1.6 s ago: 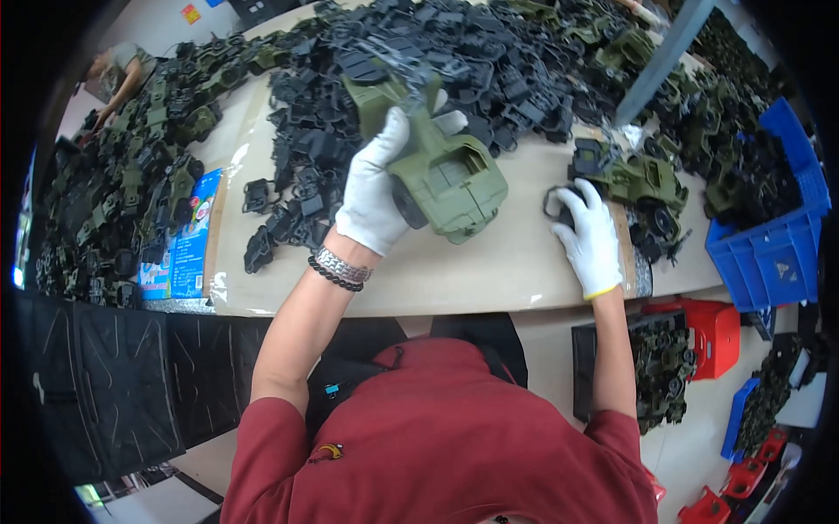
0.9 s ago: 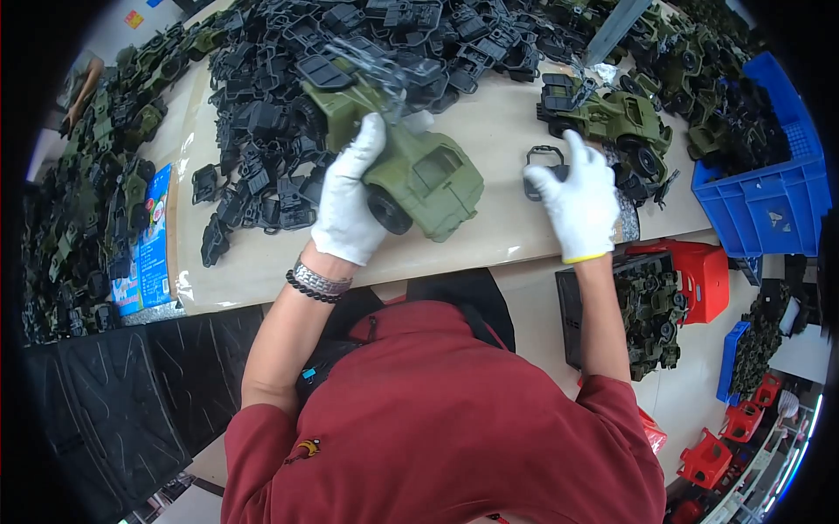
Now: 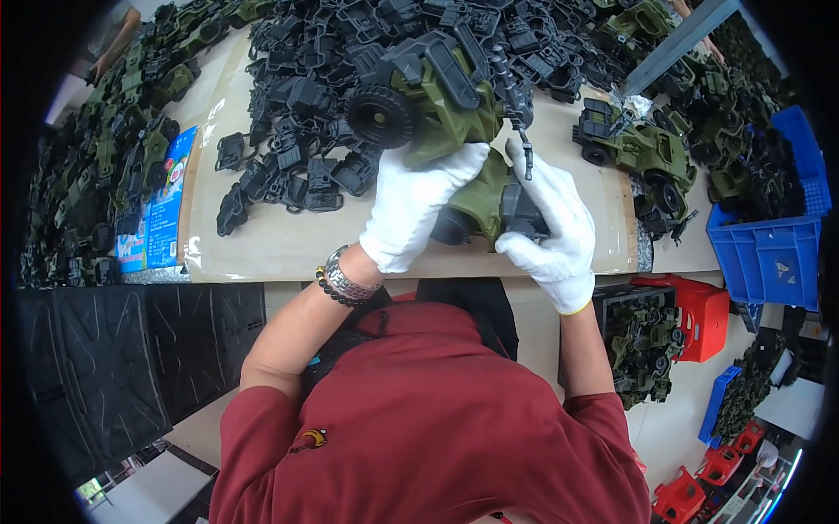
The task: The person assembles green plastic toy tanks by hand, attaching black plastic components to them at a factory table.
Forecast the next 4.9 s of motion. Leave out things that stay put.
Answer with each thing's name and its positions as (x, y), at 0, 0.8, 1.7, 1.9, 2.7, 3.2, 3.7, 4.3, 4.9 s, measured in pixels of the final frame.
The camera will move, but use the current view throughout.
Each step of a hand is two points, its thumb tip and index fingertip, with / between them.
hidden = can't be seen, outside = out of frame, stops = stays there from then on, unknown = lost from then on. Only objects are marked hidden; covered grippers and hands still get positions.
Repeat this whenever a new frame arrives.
green toy military vehicle: (448, 141) (422, 172) hidden hidden hidden hidden hidden hidden hidden
green toy military vehicle: (638, 147) (638, 147) (638, 147) (621, 134) (467, 129) (392, 137) (359, 175) (379, 146) (406, 140)
black plastic hood part: (522, 210) (522, 180) hidden hidden hidden hidden hidden hidden hidden
black plastic hood part: hidden hidden hidden hidden hidden hidden (461, 152) (531, 188) (487, 211)
left hand: (479, 152)/(472, 130) (396, 127)/(466, 135) unknown
right hand: (486, 245)/(513, 160) (438, 258)/(499, 159) (652, 175)/(661, 109) (658, 181)/(657, 110) (535, 178)/(493, 146) (462, 204)/(484, 128) (461, 176)/(476, 147) (516, 223)/(515, 166) (446, 256)/(482, 149)

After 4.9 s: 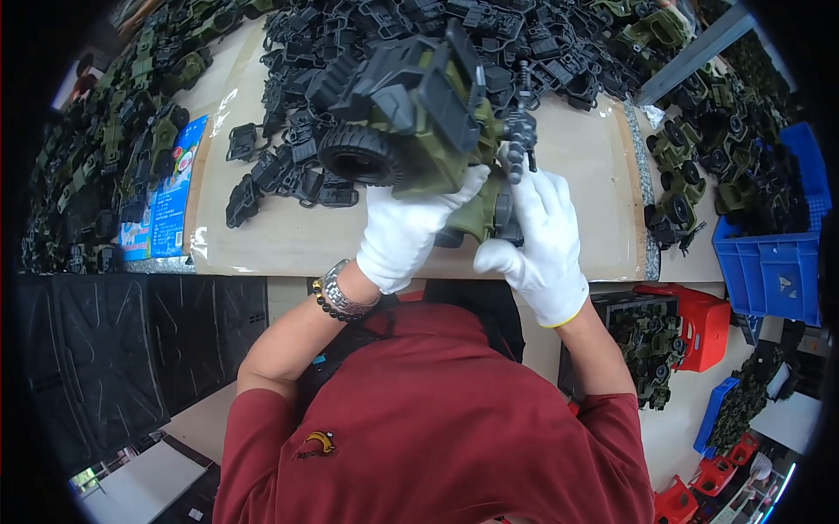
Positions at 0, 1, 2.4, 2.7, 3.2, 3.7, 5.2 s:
green toy military vehicle: (433, 138) (368, 201) hidden hidden hidden hidden hidden
green toy military vehicle: (676, 210) (676, 210) (506, 238) (427, 193) (452, 221) (419, 162) (437, 156)
black plastic hood part: (509, 214) (443, 200) hidden hidden hidden hidden hidden
black plastic hood part: hidden hidden hidden hidden (602, 191) (592, 188) (520, 243)
left hand: (454, 175)/(453, 153) (361, 149)/(421, 160) (466, 245)/(481, 150) (448, 193)/(446, 153) (456, 214)/(454, 168) (420, 144)/(444, 138) (455, 231)/(475, 186)
right hand: (466, 256)/(507, 152) (510, 264)/(565, 124) (550, 217)/(529, 144) (564, 114)/(547, 88) (616, 159)/(599, 161) (574, 206)/(587, 159) (465, 298)/(513, 175)

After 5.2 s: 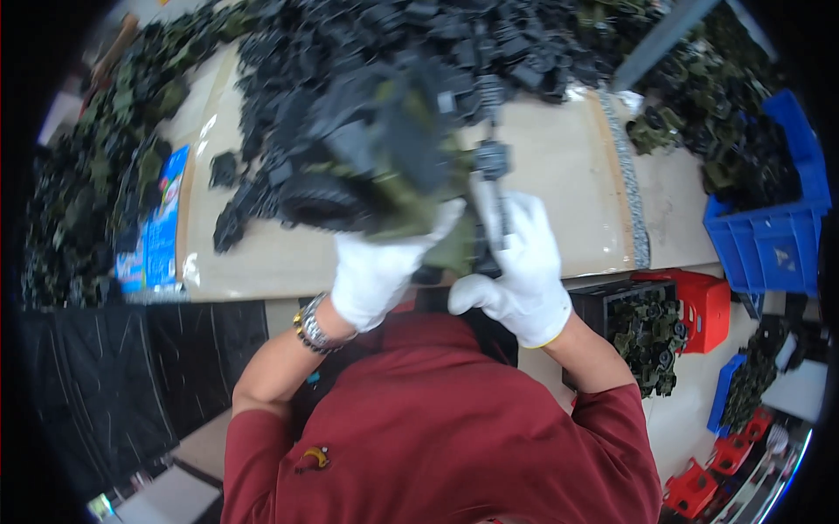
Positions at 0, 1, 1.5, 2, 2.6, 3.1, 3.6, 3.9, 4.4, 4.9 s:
green toy military vehicle: (400, 170) (211, 205) hidden hidden hidden hidden hidden hidden hidden hidden
green toy military vehicle: (657, 128) (657, 128) (657, 135) (628, 162) (457, 188) (449, 197) (443, 199) (424, 181) (431, 181) (434, 154)
black plastic hood part: (488, 249) (239, 200) hidden hidden hidden hidden hidden hidden hidden hidden
black plastic hood part: hidden hidden hidden hidden (527, 73) (571, 174) (552, 182) (524, 229) (513, 244) (554, 166)
left hand: (427, 242)/(440, 195) (181, 183)/(212, 172) (123, 111)/(140, 97) (509, 167)/(510, 175) (464, 187)/(485, 191) (455, 203)/(467, 189) (452, 206)/(468, 192) (467, 226)/(477, 208) (477, 236)/(484, 214) (421, 113)/(498, 121)
right hand: (439, 309)/(474, 181) (630, 136)/(671, 135) (655, 126)/(658, 143) (649, 180)/(643, 160) (529, 84)/(536, 39) (553, 182)/(594, 168) (555, 208)/(538, 160) (500, 262)/(517, 183) (481, 278)/(507, 189) (460, 283)/(547, 161)

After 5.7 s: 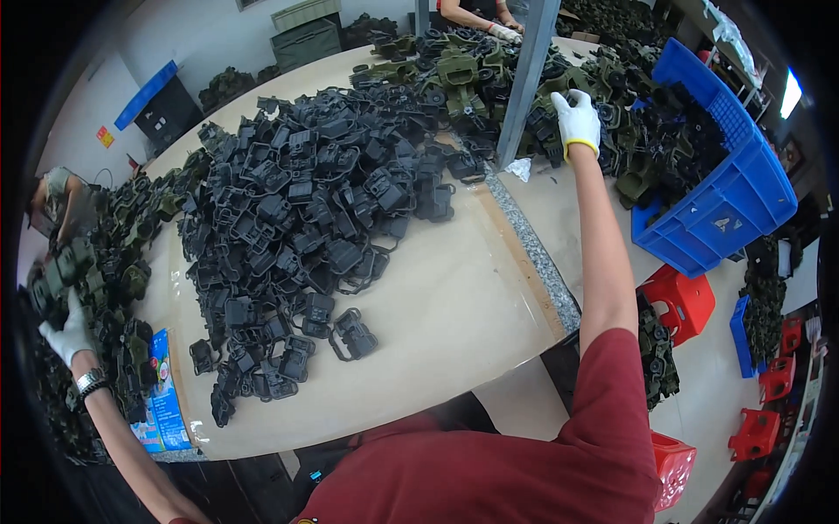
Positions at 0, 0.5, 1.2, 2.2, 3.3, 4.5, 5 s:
green toy military vehicle: (557, 124) (579, 138) (329, 347) (352, 318) (344, 315) (303, 326) (293, 331)
black plastic hood part: hidden hidden (448, 199) (447, 323) (418, 363) (353, 316) (331, 318)
left hand: (58, 300)/(72, 282) (333, 320)/(318, 277) (324, 351)/(334, 325) (366, 332)/(370, 312) (367, 362)/(368, 326) (282, 306)/(329, 285) (252, 298)/(291, 287)
right hand: (563, 99)/(582, 96) (606, 130)/(609, 124) (446, 206)/(455, 180) (433, 348)/(431, 293) (405, 397)/(398, 330) (360, 432)/(340, 316) (433, 291)/(443, 210)

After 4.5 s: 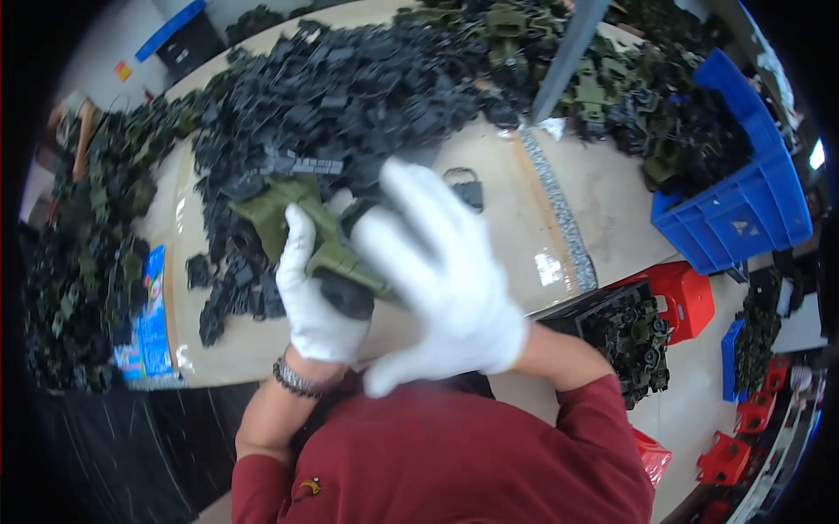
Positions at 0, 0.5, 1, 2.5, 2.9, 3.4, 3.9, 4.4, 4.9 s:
green toy military vehicle: (315, 236) (300, 246) hidden hidden hidden hidden hidden hidden hidden
green toy military vehicle: (590, 94) (590, 94) (613, 100) (340, 242) (342, 237) (340, 237) (338, 242) (323, 250) (346, 240)
black plastic hood part: (374, 229) (344, 235) hidden hidden hidden hidden hidden hidden hidden
black plastic hood part: (463, 191) (463, 191) (463, 191) (469, 191) (419, 282) (426, 289) (420, 296) (395, 292) (417, 232)
left hand: (294, 210)/(351, 193) (258, 204)/(302, 198) (89, 162)/(97, 156) (313, 228)/(347, 190) (365, 256)/(367, 229) (375, 262)/(370, 230) (374, 269)/(371, 238) (314, 236)/(342, 203) (311, 210)/(363, 200)
right hand: (372, 363)/(375, 209) (476, 205)/(496, 122) (600, 117)/(620, 108) (453, 210)/(464, 176) (413, 305)/(401, 244) (413, 321)/(418, 247) (410, 329)/(415, 265) (392, 366)/(377, 257) (439, 307)/(462, 182)

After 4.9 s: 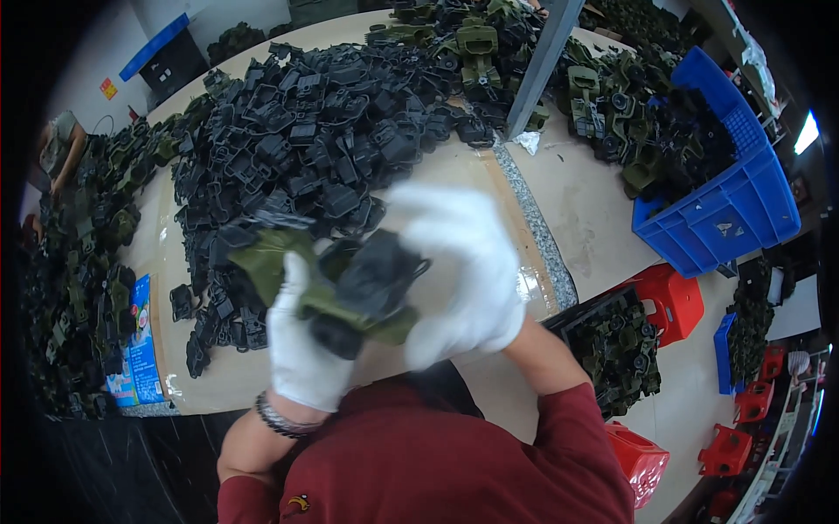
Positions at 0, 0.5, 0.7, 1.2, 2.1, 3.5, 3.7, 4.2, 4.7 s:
green toy military vehicle: (315, 282) (46, 215) hidden hidden hidden hidden hidden hidden hidden
green toy military vehicle: (585, 98) (584, 98) (603, 116) (382, 384) (288, 321) (285, 290) (282, 295) (200, 245) hidden
black plastic hood part: (341, 287) (341, 287) (341, 287) (341, 287) (419, 238) (375, 321) (342, 297) (239, 243) hidden
right hand: (399, 350)/(412, 229) (582, 109)/(592, 99) (613, 122)/(618, 115) (460, 339)/(419, 345) (418, 211)/(423, 210) (368, 374)/(354, 288) (329, 403)/(304, 300) (529, 135)/(537, 121) (538, 121)/(544, 107)

